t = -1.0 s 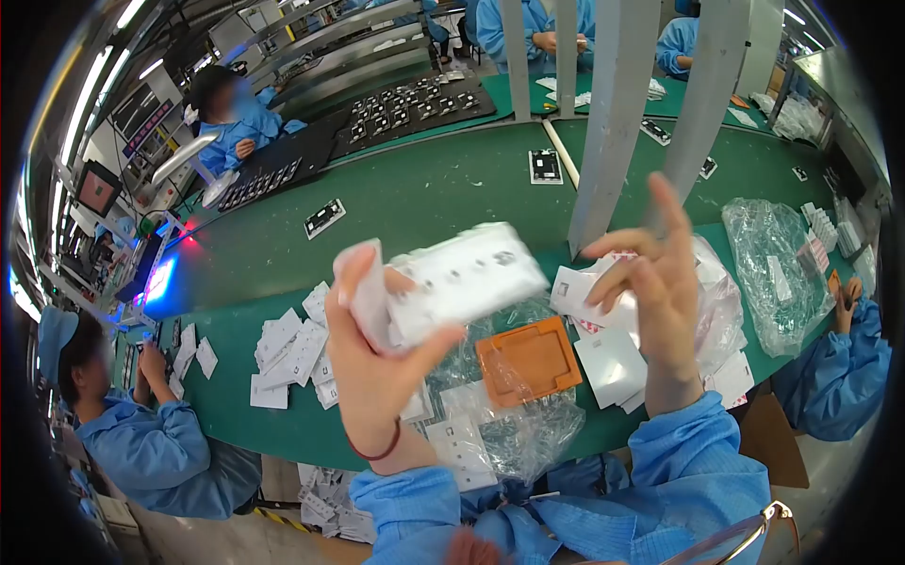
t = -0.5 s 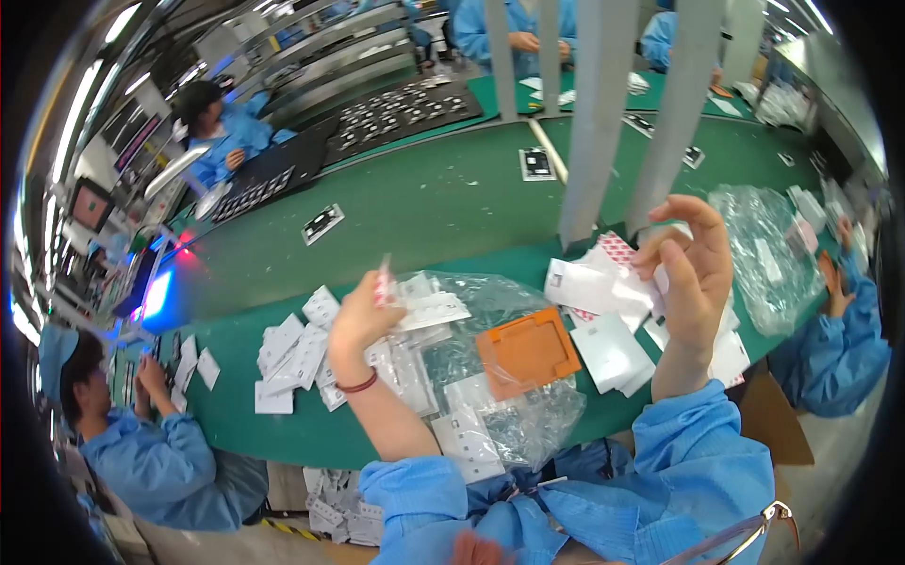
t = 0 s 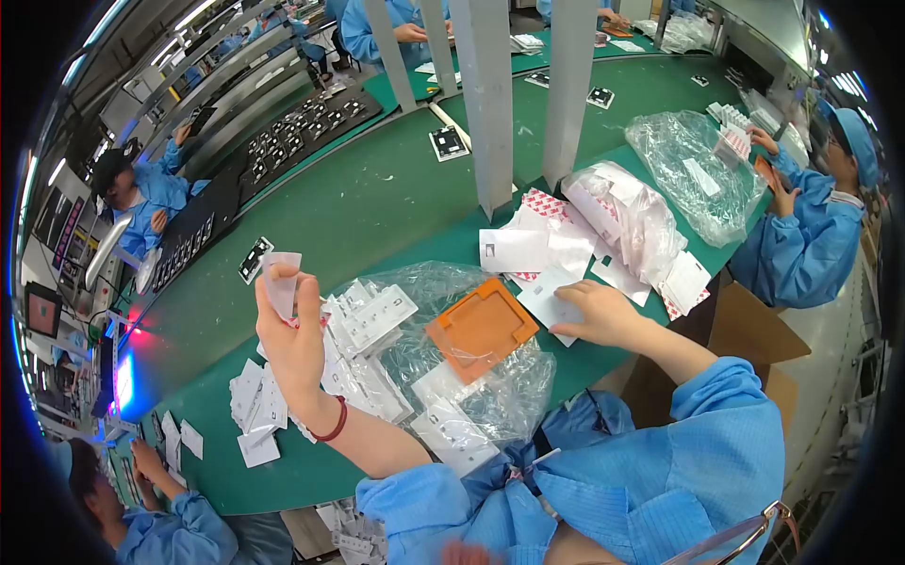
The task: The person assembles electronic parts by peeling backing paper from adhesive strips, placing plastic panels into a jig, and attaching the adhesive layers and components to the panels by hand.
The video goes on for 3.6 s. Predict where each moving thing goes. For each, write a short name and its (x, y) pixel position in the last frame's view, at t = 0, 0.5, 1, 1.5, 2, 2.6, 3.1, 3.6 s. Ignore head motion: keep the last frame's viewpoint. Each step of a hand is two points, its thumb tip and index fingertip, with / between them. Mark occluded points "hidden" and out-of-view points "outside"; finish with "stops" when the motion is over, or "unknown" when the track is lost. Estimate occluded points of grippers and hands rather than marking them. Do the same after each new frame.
peeled backing paper with red print: (281, 284) (269, 281) (365, 278) (382, 315) (380, 329) (443, 366) (353, 350) (368, 360)
white adhesive sheet with red-patterned backing: (554, 302) (570, 290) (466, 253) (451, 311) (464, 297) (537, 293) (440, 279) (439, 310)
left hand: (307, 279)/(301, 276) (291, 276)/(295, 276) (390, 268)/(374, 230) (451, 315)/(404, 260) (423, 318)/(415, 307) (489, 355)/(491, 328) (408, 339)/(392, 314) (437, 340)/(423, 312)
right hand: (558, 330)/(560, 294) (582, 301)/(576, 287) (507, 261)/(497, 243) (502, 319)/(474, 306) (495, 332)/(456, 273) (576, 321)/(537, 271) (475, 301)/(425, 252) (479, 350)/(395, 278)

